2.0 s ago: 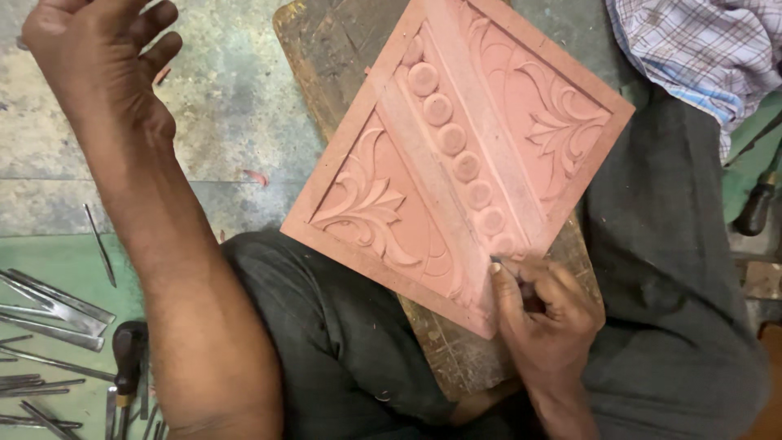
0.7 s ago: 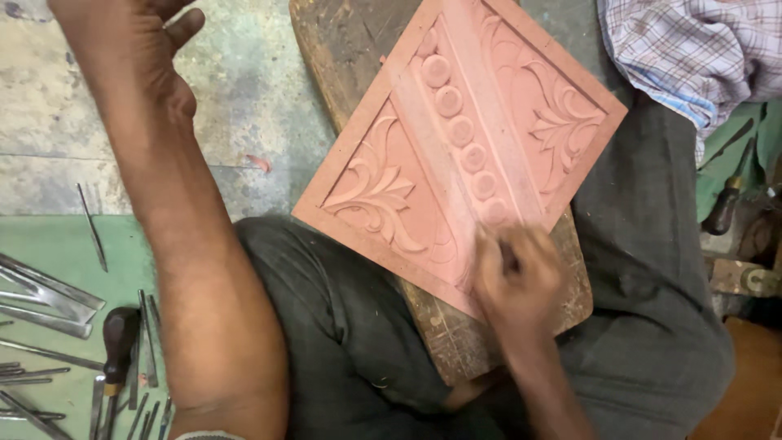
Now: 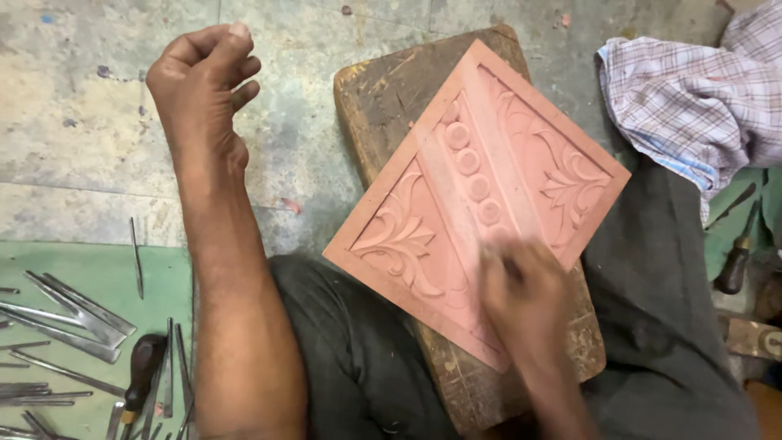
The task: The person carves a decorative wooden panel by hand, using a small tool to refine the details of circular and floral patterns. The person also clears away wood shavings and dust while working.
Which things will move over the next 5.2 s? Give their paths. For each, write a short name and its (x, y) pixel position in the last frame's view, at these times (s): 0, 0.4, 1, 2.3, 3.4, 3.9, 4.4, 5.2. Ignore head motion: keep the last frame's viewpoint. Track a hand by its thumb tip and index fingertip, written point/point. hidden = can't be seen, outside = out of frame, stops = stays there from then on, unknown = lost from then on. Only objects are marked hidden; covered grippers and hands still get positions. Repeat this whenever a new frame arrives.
small dark piece of sandpaper: (489, 248) (465, 186) (465, 207) (451, 153) (475, 207) (491, 261) (497, 278) (458, 193)
right hand: (494, 256)/(497, 254) (465, 194)/(474, 202) (463, 204)/(469, 201) (455, 154)/(463, 157) (477, 212)/(482, 210) (489, 260)/(499, 255) (497, 276)/(510, 272) (464, 203)/(474, 205)

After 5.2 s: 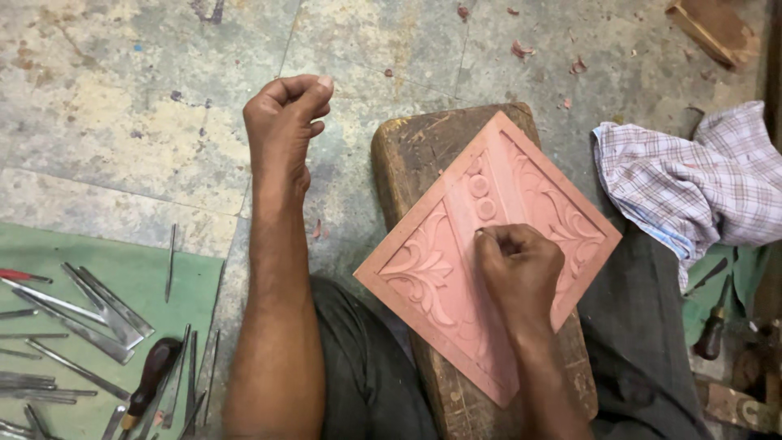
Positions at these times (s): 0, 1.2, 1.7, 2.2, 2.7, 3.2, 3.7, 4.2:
small dark piece of sandpaper: (480, 231) (509, 282) (520, 306) (532, 334) (532, 333) (532, 330) (527, 327) (523, 319)
left hand: (327, 84)/(319, 86) (337, 87)/(330, 87) (336, 87)/(327, 95) (335, 90)/(329, 96) (337, 87)/(329, 90) (338, 93)/(331, 98) (340, 91)/(333, 97) (336, 91)/(326, 98)
right hand: (486, 240)/(493, 242) (513, 289)/(522, 281) (521, 310)/(529, 309) (533, 339)/(538, 330) (532, 333)/(542, 328) (533, 333)/(541, 327) (530, 330)/(536, 321) (525, 323)/(535, 317)

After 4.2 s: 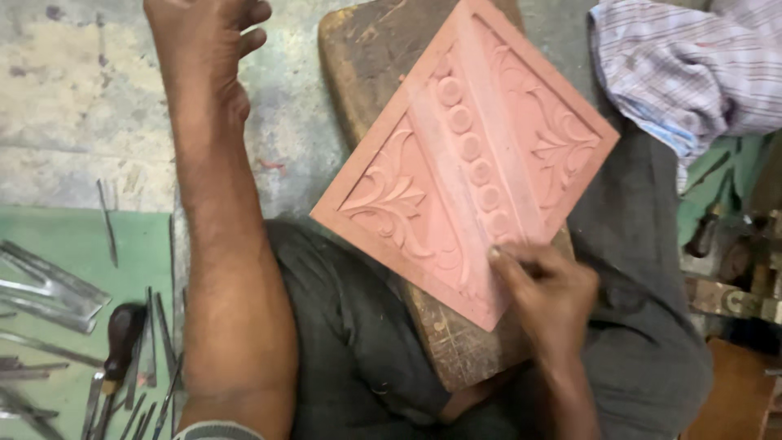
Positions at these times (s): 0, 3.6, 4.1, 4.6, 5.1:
small dark piece of sandpaper: (496, 248) (488, 227) (487, 220) (468, 157) (470, 164)
right hand: (498, 252)/(509, 244) (488, 229)/(494, 231) (490, 220)/(497, 216) (474, 169)/(480, 169) (473, 172)/(480, 173)

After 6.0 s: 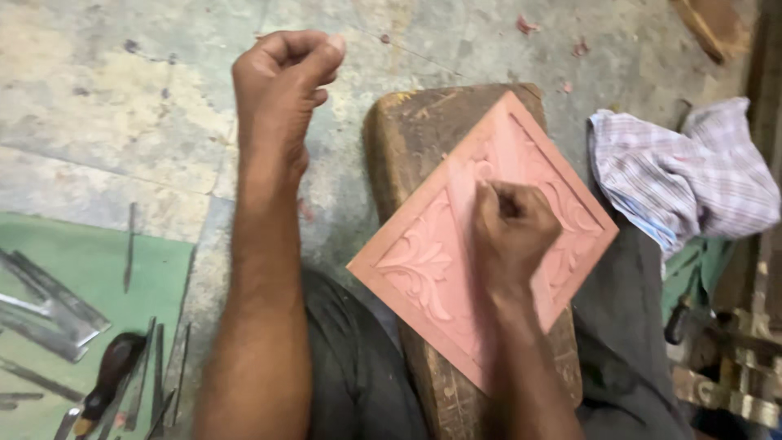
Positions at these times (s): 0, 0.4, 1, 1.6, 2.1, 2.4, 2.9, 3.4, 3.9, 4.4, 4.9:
small dark piece of sandpaper: (485, 182) (489, 189) (479, 154) (479, 161) (485, 157) (483, 153) (485, 152) (485, 158) (503, 152) (483, 158) (483, 162)
right hand: (488, 193)/(494, 197) (488, 191)/(493, 194) (484, 162)/(488, 167) (482, 158)/(491, 164) (495, 156)/(496, 155) (494, 148)/(490, 154) (498, 146)/(495, 150) (496, 150)/(495, 154) (506, 156)/(506, 158) (494, 153)/(495, 152) (496, 157)/(493, 156)

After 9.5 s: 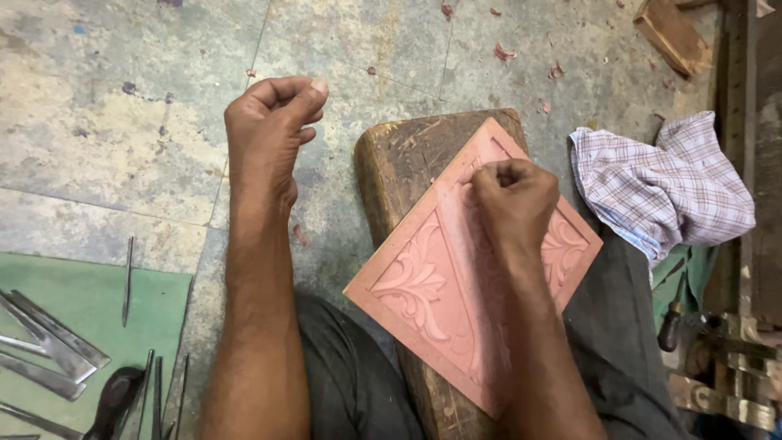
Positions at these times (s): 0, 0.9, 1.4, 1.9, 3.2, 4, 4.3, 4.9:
small dark piece of sandpaper: (472, 180) (494, 206) (495, 201) (561, 203) (495, 280) (498, 282) (500, 275) (486, 263)
left hand: (322, 86)/(313, 86) (321, 84)/(314, 86) (322, 85)/(314, 89) (318, 89)/(310, 96) (318, 89)/(310, 94) (318, 94)/(309, 102) stops
right hand: (483, 172)/(483, 174) (497, 208)/(500, 211) (493, 202)/(494, 198) (572, 201)/(572, 216) (501, 278)/(501, 280) (504, 284)/(507, 286) (503, 279)/(507, 283) (487, 266)/(494, 268)

